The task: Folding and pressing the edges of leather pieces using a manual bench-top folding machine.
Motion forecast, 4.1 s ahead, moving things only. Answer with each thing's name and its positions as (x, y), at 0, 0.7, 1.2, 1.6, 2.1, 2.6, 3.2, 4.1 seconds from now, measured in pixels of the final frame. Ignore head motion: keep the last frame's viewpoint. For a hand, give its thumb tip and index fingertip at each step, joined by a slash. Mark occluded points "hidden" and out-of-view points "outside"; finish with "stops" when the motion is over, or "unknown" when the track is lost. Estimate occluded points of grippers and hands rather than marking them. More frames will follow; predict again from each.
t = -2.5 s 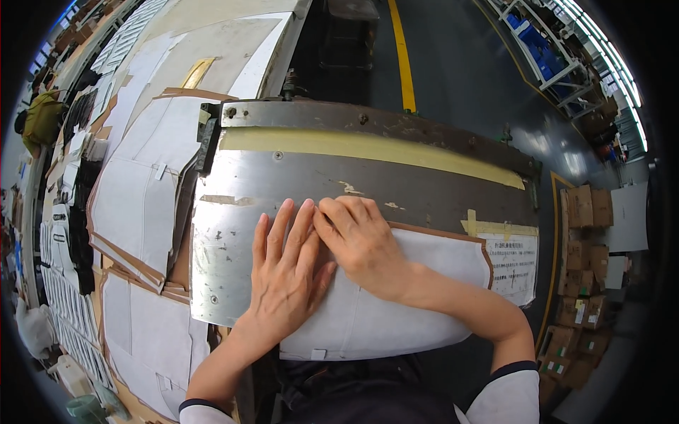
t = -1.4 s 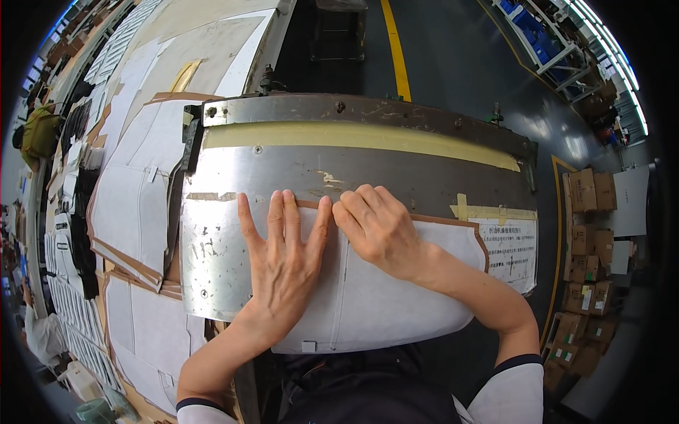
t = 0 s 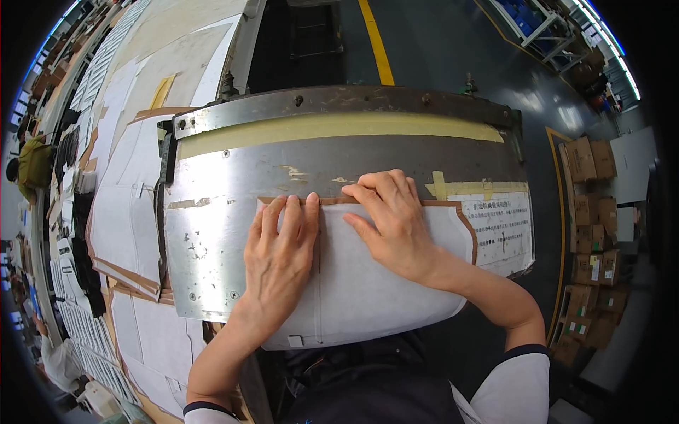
left hand: (303, 234)/(307, 196) (303, 233)/(316, 200) (306, 235)/(316, 198) (306, 234)/(319, 199) (304, 233)/(323, 207) (307, 232)/(332, 204) (306, 234)/(318, 202) (308, 233)/(333, 199)
right hand: (350, 220)/(349, 196) (348, 218)/(340, 200) (342, 218)/(339, 203) (343, 221)/(340, 203) (335, 206)/(339, 198) (344, 203)/(345, 196) (355, 206)/(353, 199) (354, 203)/(356, 201)

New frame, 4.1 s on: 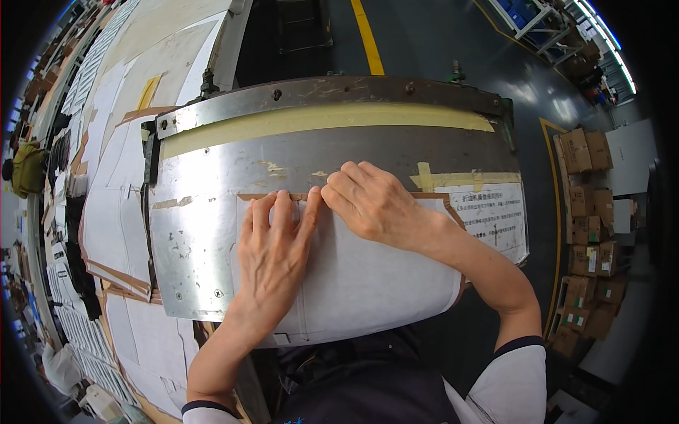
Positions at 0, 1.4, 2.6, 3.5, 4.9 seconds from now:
white-lined leather panel with brown edges: (342, 282) (344, 284) (339, 284) (350, 295) (357, 252)
left hand: (290, 229)/(313, 193) (280, 233)/(301, 197) (284, 234)/(294, 198) (299, 217)/(291, 186) (224, 303)/(206, 288)
right hand: (337, 197)/(337, 195) (375, 216)/(358, 194) (336, 214)/(312, 196) (478, 278)/(485, 267) (430, 157)/(425, 137)

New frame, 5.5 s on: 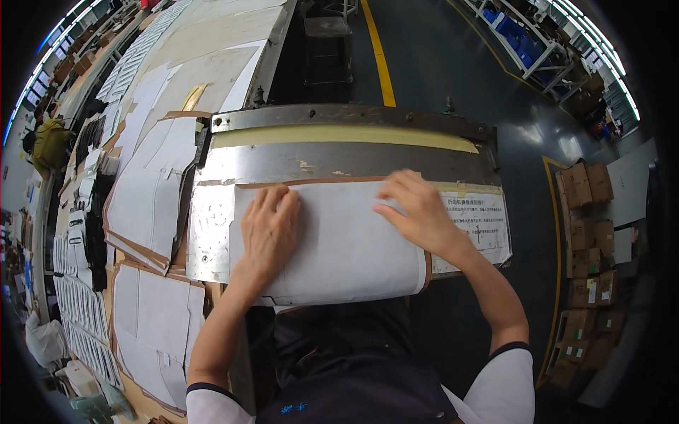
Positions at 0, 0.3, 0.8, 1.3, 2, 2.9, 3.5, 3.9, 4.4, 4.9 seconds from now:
white-lined leather panel with brown edges: (334, 273) (331, 276) (328, 278) (326, 278) (326, 277) (319, 270) stops
left hand: (290, 205)/(293, 191) (297, 218)/(302, 202) (294, 225)/(303, 199) (296, 222)/(306, 199) (298, 226)/(310, 198) (296, 241)/(302, 208) (283, 225)/(284, 193) (281, 225)/(288, 191) (282, 227)/(291, 194) (285, 227)/(294, 194)
right hand: (378, 212)/(386, 201) (320, 193)/(324, 181) (321, 199)/(317, 191) (317, 192)/(319, 182) (321, 185)/(320, 179) (309, 198)/(307, 191) (327, 201)/(317, 192) (325, 205)/(316, 195) stops

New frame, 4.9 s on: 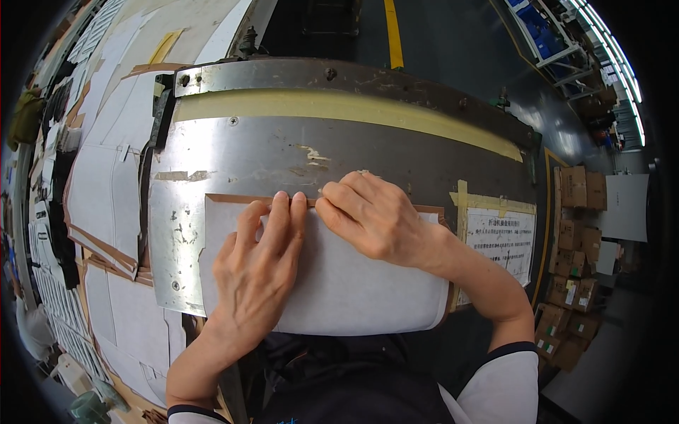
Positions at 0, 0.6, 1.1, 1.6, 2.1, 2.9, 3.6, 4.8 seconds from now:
white-lined leather panel with brown edges: (325, 305) (326, 305) (325, 306) (327, 307) (328, 307) (332, 311) (334, 312) (338, 311)
left hand: (281, 242)/(296, 198) (282, 243)/(304, 199) (290, 245)/(301, 203) (294, 246)/(311, 202) (287, 246)/(320, 199) (300, 244)/(320, 203) (310, 245)/(330, 204) (314, 254)/(336, 214)
right hand: (331, 211)/(328, 204) (336, 211)/(330, 202) (351, 211)/(350, 204) (350, 214)/(346, 208) (349, 216)/(346, 208) (353, 212)/(354, 207) (353, 211)/(353, 206) (376, 220)/(358, 201)

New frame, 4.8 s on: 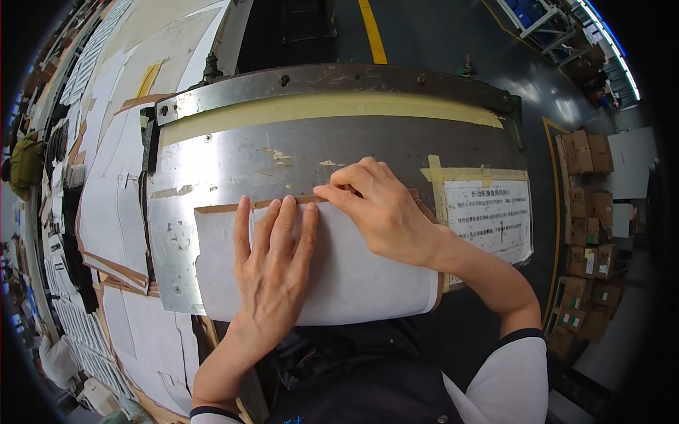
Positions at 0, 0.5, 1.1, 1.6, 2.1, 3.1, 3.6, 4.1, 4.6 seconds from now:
white-lined leather panel with brown edges: (323, 299) (323, 299) (325, 299) (328, 297) (322, 298) (323, 301) (325, 292) (386, 213) (372, 235)
left hand: (295, 247)/(308, 206) (287, 247)/(308, 204) (246, 234)/(254, 201) (246, 229)/(256, 197) (251, 231)/(257, 200) (265, 228)/(252, 203) (253, 217)/(242, 195) (249, 266)/(232, 266) (233, 284)/(225, 279)
right hand: (350, 208)/(327, 192) (355, 213)/(332, 191) (303, 213)/(284, 197) (301, 194)/(274, 187) (297, 210)/(274, 202) (364, 216)/(339, 192) (411, 304)/(417, 295) (382, 62)/(372, 45) (265, 250)/(243, 249)

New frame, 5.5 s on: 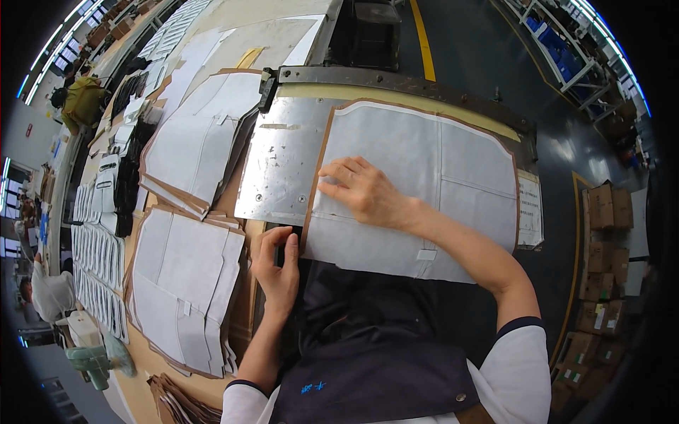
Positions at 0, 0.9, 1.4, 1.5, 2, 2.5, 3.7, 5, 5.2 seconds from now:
white-lined leather panel with brown edges: (422, 187) (423, 185) (422, 188) (422, 189) (424, 194) (421, 188) (416, 186) (242, 149) (180, 116)
left hand: (293, 236)/(289, 229) (310, 230)/(305, 220) (273, 232)/(286, 227) (278, 231)/(291, 228) (305, 225)/(306, 226) (306, 221)/(303, 231) (314, 228)/(320, 237) (168, 212)/(176, 208) (146, 194)/(151, 189)
right hand: (339, 196)/(323, 187) (352, 208)/(340, 199) (524, 259)/(521, 255) (513, 266)/(508, 263) (529, 250)/(527, 246) (335, 211)/(323, 205) (335, 222)/(318, 213) (398, 102)/(397, 83) (258, 31)/(262, 22)

